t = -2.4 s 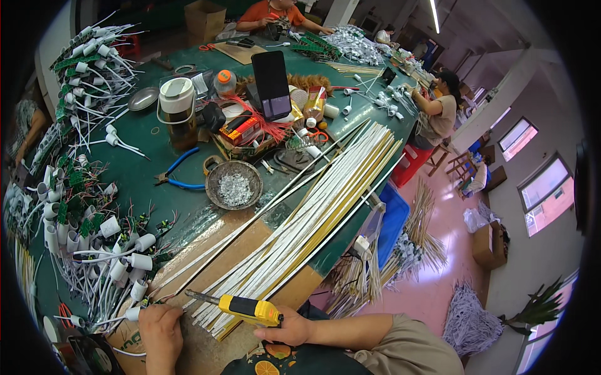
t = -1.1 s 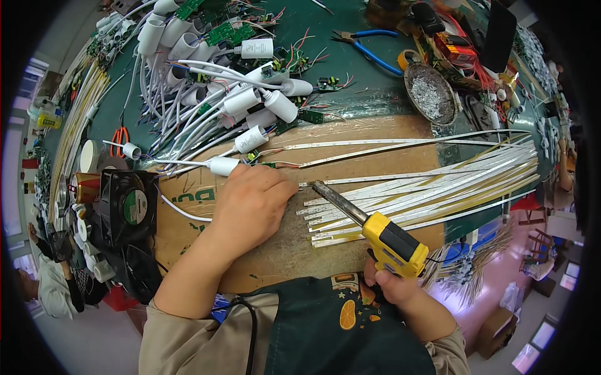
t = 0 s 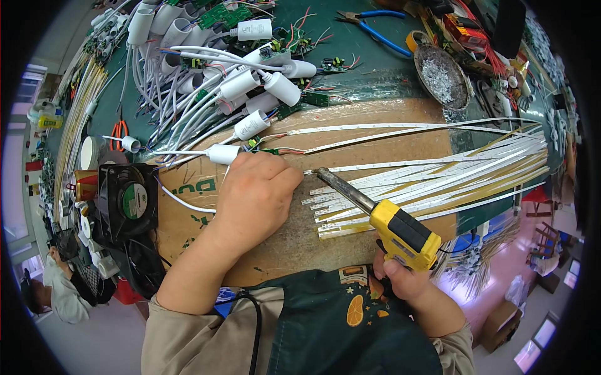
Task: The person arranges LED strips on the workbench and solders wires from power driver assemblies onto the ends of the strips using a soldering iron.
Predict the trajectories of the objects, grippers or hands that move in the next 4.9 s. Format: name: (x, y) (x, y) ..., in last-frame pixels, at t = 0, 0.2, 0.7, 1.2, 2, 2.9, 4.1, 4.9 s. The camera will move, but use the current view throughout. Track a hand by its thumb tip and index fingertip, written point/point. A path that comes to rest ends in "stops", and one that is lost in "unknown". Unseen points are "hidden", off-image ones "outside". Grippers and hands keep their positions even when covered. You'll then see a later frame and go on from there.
yellow soldering gun: (393, 223) (392, 224) (397, 226) (391, 221) (397, 223) (397, 224) (455, 204) (458, 206)
right hand: (380, 267)/(381, 228) (380, 268)/(381, 228) (380, 272)/(378, 231) (379, 267)/(377, 231) (385, 268)/(379, 233) (383, 267)/(380, 230) (432, 243)/(428, 202) (435, 243)/(430, 201)

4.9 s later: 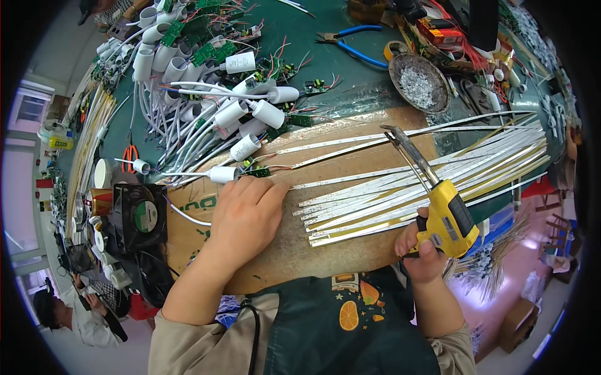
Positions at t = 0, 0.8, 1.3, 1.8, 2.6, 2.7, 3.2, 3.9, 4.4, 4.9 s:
yellow soldering gun: (446, 206) (447, 206) (447, 205) (450, 204) (451, 207) (451, 208) (459, 223) (455, 216) stops
single white LED strip: (406, 169) (404, 139) stops
left hand: (273, 201)/(285, 188) (262, 129)/(268, 116) (278, 127)/(281, 118) (279, 233)/(282, 207) (320, 274)/(334, 239) (321, 265)/(335, 234) (328, 236)/(329, 226) (329, 227)/(328, 218) (320, 212)/(326, 200) (328, 213)/(331, 203)
right hand: (423, 245)/(419, 205) (425, 243)/(420, 206) (423, 242)/(419, 203) (427, 242)/(422, 203) (424, 245)/(421, 203) (425, 246)/(422, 204) (431, 257)/(426, 211) (427, 253)/(424, 209) (426, 252)/(424, 209) (422, 253)/(421, 209)

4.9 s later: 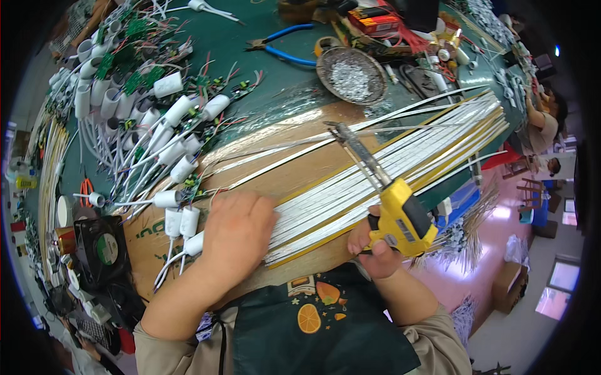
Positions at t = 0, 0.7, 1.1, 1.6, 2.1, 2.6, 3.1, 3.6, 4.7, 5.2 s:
yellow soldering gun: (400, 205) (387, 206) (408, 202) (403, 218) (405, 214) (405, 214) (404, 212) (400, 212) (347, 252) (347, 247)
single white LED strip: hidden (373, 154) (336, 161) stops
white power driver assembly: (194, 245) hidden hidden hidden hidden hidden hidden (176, 257) stops
left hand: (272, 221)/(272, 211) (257, 202)/(257, 199) (226, 203)/(228, 193) (220, 215)/(209, 198) (221, 205)/(209, 195) (212, 221)/(215, 208) (217, 227)/(217, 219) (227, 227)/(228, 220) (234, 224)/(229, 220) (235, 224)/(230, 220)
right hand: (374, 246)/(368, 203) (363, 247)/(359, 204) (382, 242)/(376, 199) (376, 256)/(369, 210) (378, 254)/(371, 207) (378, 254)/(371, 207) (378, 252)/(372, 205) (375, 252)/(370, 206) (334, 290)/(335, 282) (332, 289)/(336, 276)

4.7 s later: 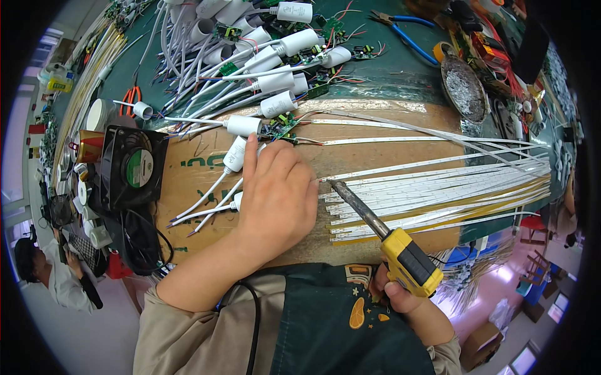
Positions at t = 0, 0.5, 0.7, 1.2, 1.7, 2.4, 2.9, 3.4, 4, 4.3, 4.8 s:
yellow soldering gun: (403, 251) (403, 247) (403, 245) (412, 245) (411, 246) (406, 243) (404, 243) (404, 243) (402, 242) (400, 239) (410, 243)
right hand: (379, 285)/(379, 277) (378, 283)/(380, 271) (378, 284)/(380, 276) (388, 284)/(385, 261) (388, 284)/(384, 278) (386, 275)/(383, 276) (384, 274)/(381, 272) (383, 275)/(381, 271) (379, 279)/(378, 258) (379, 279)/(378, 255) (391, 280)/(385, 281)

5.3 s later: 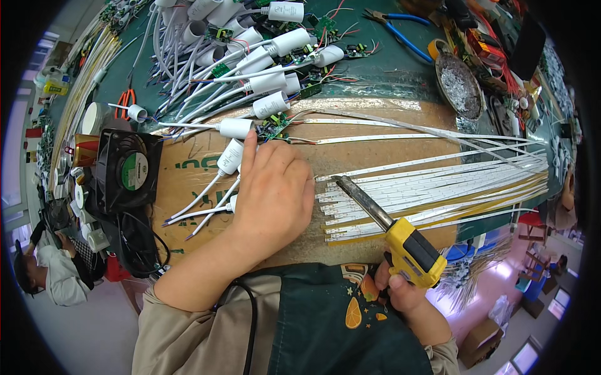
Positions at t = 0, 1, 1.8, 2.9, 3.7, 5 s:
yellow soldering gun: (408, 242) (406, 242) (415, 239) (433, 229) (437, 232) (440, 224)
single white LED strip: (430, 159) (430, 159) (430, 159) (430, 159) (434, 140) (429, 141)
white power driver assembly: (234, 203) (234, 202) (235, 201) (234, 202) (275, 104) (245, 108)
left hand: (305, 181)/(305, 177) (308, 183)/(309, 178) (308, 181)/(309, 177) (308, 184)/(310, 178) (270, 147)/(291, 123) (243, 150)/(207, 107)
right hand: (387, 277)/(382, 277) (385, 280)/(382, 249) (393, 277)/(387, 261) (411, 267)/(405, 225) (414, 268)/(409, 226) (417, 259)/(411, 222)

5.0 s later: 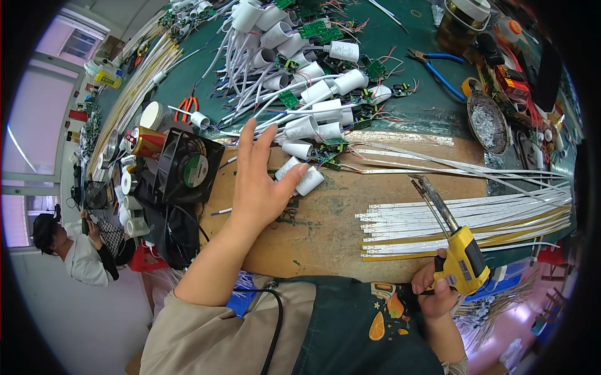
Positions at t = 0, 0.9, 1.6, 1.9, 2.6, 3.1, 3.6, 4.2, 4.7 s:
yellow soldering gun: (463, 250) (462, 254) (466, 256) (466, 258) (465, 255) (465, 255) (433, 280) (424, 283) (424, 281)
white power driver assembly: hidden (391, 97) (334, 175) (314, 201) hidden hidden (272, 223) stops
left hand: (300, 168)/(272, 126) (315, 95)/(307, 91) (350, 225)/(353, 197) (380, 205)/(384, 192) (335, 216)/(342, 210) (334, 218)/(348, 211) (332, 227)/(344, 222) (335, 228)/(348, 222) (337, 227)/(348, 221)
right hand: (439, 281)/(438, 247) (434, 286)/(438, 248) (438, 286)/(440, 249) (438, 287)/(440, 248) (439, 286)/(439, 249) (438, 286)/(437, 249) (406, 309)/(405, 293) (403, 311)/(404, 303) (406, 307)/(404, 310)

